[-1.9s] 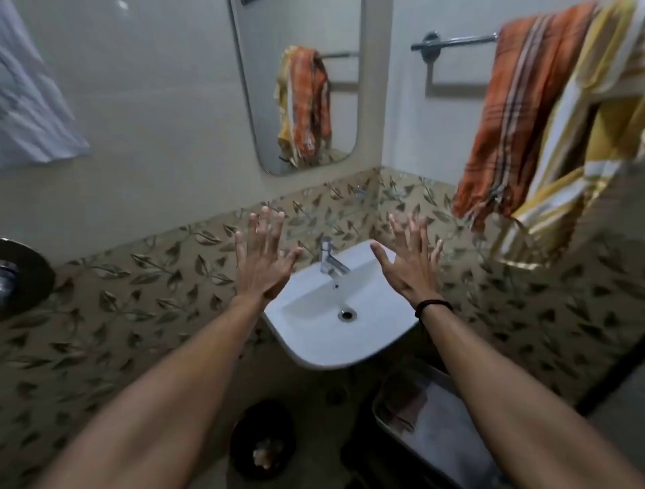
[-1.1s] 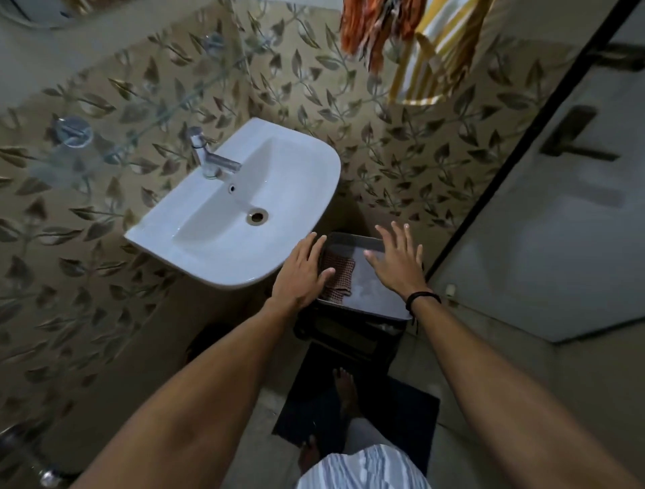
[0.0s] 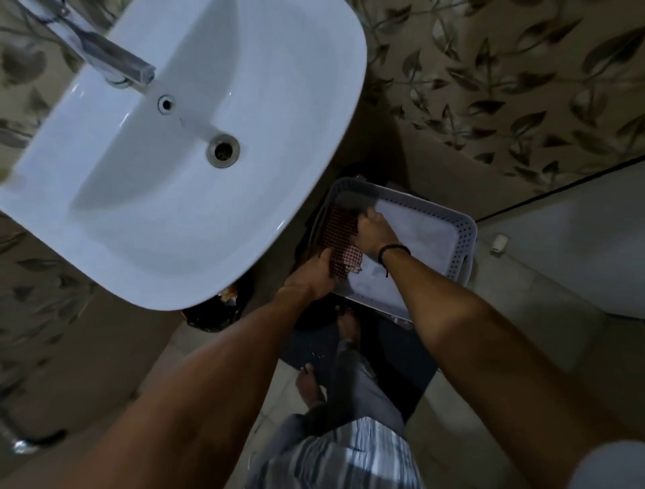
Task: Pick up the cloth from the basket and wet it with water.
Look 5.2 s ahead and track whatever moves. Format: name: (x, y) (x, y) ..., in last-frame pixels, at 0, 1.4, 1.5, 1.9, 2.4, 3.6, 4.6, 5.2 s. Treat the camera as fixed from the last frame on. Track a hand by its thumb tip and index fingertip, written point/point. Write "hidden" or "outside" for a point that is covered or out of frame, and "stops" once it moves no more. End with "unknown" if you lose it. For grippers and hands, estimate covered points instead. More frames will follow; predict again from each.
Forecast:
red and white checkered cloth: (343, 242) (226, 187) (185, 197) (36, 235) (36, 185) (54, 129) (85, 99) (80, 101)
left hand: (334, 276)/(330, 247) (236, 218)/(233, 201) (198, 218)/(195, 199) (27, 175)/(130, 213) (68, 185)/(74, 153) (37, 127)/(18, 85) (119, 100)/(79, 45) (124, 84)/(72, 60)
right hand: (352, 237)/(361, 223) (282, 176)/(271, 142) (244, 181)/(223, 157) (96, 201)/(68, 199) (116, 212)/(72, 204) (119, 78)/(108, 56) (137, 68)/(138, 59) (133, 67)/(136, 58)

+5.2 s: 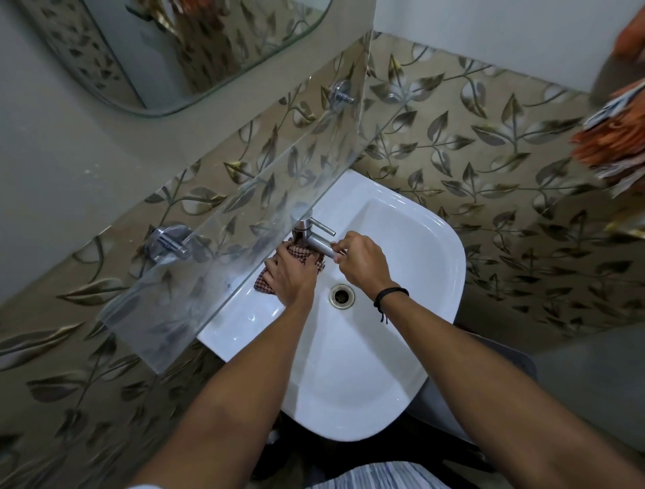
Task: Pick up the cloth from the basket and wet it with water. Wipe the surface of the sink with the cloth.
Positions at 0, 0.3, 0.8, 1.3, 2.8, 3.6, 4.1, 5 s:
red and white checkered cloth: (289, 268) (286, 266) (287, 265) (288, 264) (271, 286) (288, 273) (281, 277) (269, 281)
left hand: (315, 258)/(283, 242) (308, 259)/(280, 240) (310, 259)/(283, 238) (301, 262)/(276, 236) (288, 284)/(281, 260) (298, 274)/(285, 247) (296, 277)/(281, 250) (290, 284)/(275, 257)

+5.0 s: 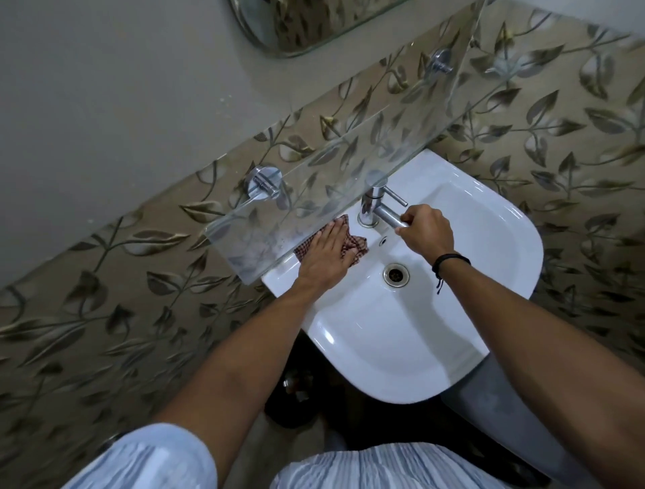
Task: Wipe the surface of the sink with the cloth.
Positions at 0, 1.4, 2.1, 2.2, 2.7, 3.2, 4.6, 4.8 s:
red and white checkered cloth: (333, 243) (307, 261) (295, 285) (295, 284) (293, 284) (295, 282) (339, 241) (345, 234)
left hand: (352, 249)/(341, 222) (328, 268)/(315, 241) (311, 291)/(289, 268) (313, 287)/(290, 265) (303, 291)/(287, 265) (309, 287)/(299, 259) (353, 243)/(346, 219) (359, 238)/(352, 214)

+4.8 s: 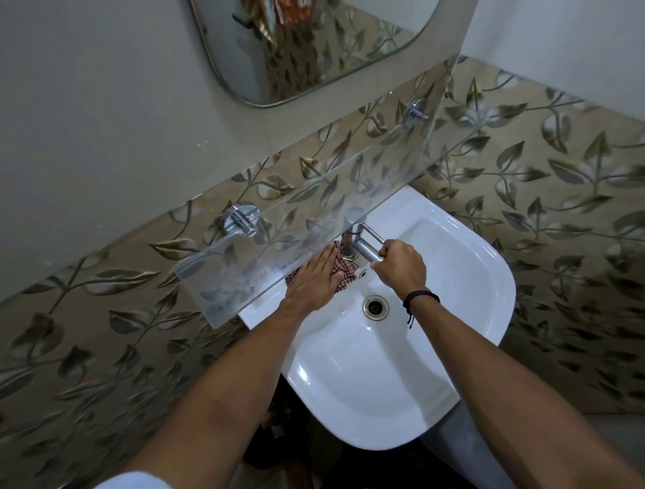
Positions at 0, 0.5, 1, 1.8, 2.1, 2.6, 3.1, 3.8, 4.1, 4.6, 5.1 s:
red and white checkered cloth: (324, 267) (292, 297) (281, 333) (287, 378) (295, 383) (297, 387) (300, 391) (352, 426) (361, 428) (402, 431) (423, 415)
left hand: (338, 271)/(332, 247) (312, 306)/(303, 276) (307, 345)/(289, 312) (269, 330)/(278, 313) (284, 320)/(290, 300) (301, 316)/(300, 291) (308, 316)/(302, 294) (308, 316)/(299, 292) (329, 343)/(317, 314) (364, 376)/(352, 340) (372, 388)/(362, 353)
right hand: (379, 265)/(382, 260) (373, 266)/(382, 262) (381, 309)/(381, 291) (287, 373)/(287, 344) (294, 385)/(294, 355) (294, 386)/(299, 363) (298, 390)/(300, 373) (339, 432)/(338, 411) (346, 437)/(346, 417) (392, 439)/(393, 417) (418, 421)/(426, 398)

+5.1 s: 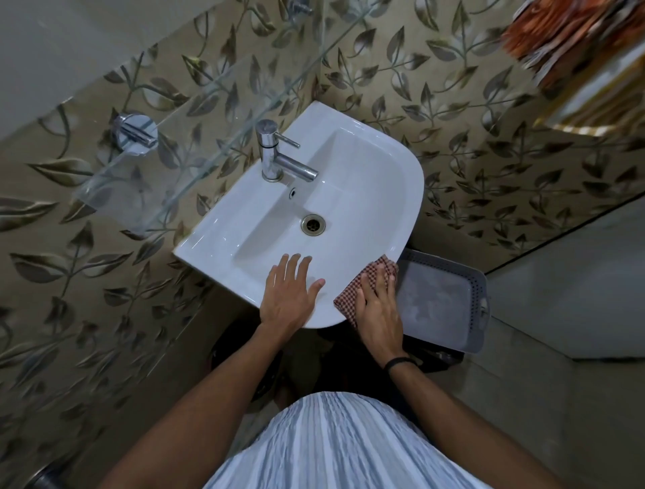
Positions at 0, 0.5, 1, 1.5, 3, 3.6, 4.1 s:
red and white checkered cloth: (366, 288) (378, 269) (389, 255) (396, 245) (409, 211) (410, 201) (410, 195)
left hand: (319, 280)/(305, 257) (341, 285)/(329, 264) (345, 290)/(334, 272) (379, 282)/(366, 264) (408, 242)/(390, 218) (410, 241)/(401, 223) (414, 244)/(404, 225)
right hand: (362, 293)/(366, 276) (372, 281)/(390, 254) (382, 268)/(402, 240) (388, 248)/(414, 228) (415, 205)/(433, 192) (416, 194)/(431, 183) (418, 188)/(417, 182)

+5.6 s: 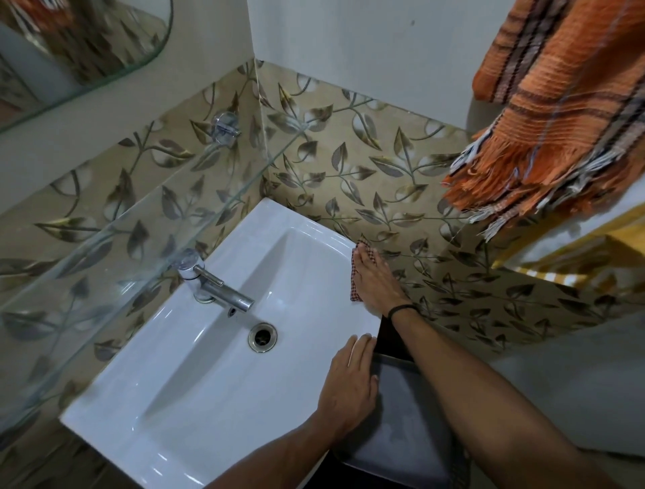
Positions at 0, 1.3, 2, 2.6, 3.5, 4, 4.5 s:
red and white checkered cloth: (363, 271) (341, 246) (314, 226) (318, 234) (317, 230) (317, 234) (287, 219)
left hand: (379, 373)/(372, 338) (377, 379)/(372, 342) (378, 402)/(374, 354) (381, 371)/(373, 340) (317, 269)/(316, 257) (269, 258)/(265, 257) (258, 263)/(256, 270)
right hand: (356, 276)/(361, 250) (331, 259)/(332, 233) (292, 241)/(292, 217) (308, 246)/(303, 219) (305, 248)/(303, 220) (306, 247)/(302, 219) (271, 227)/(267, 209)

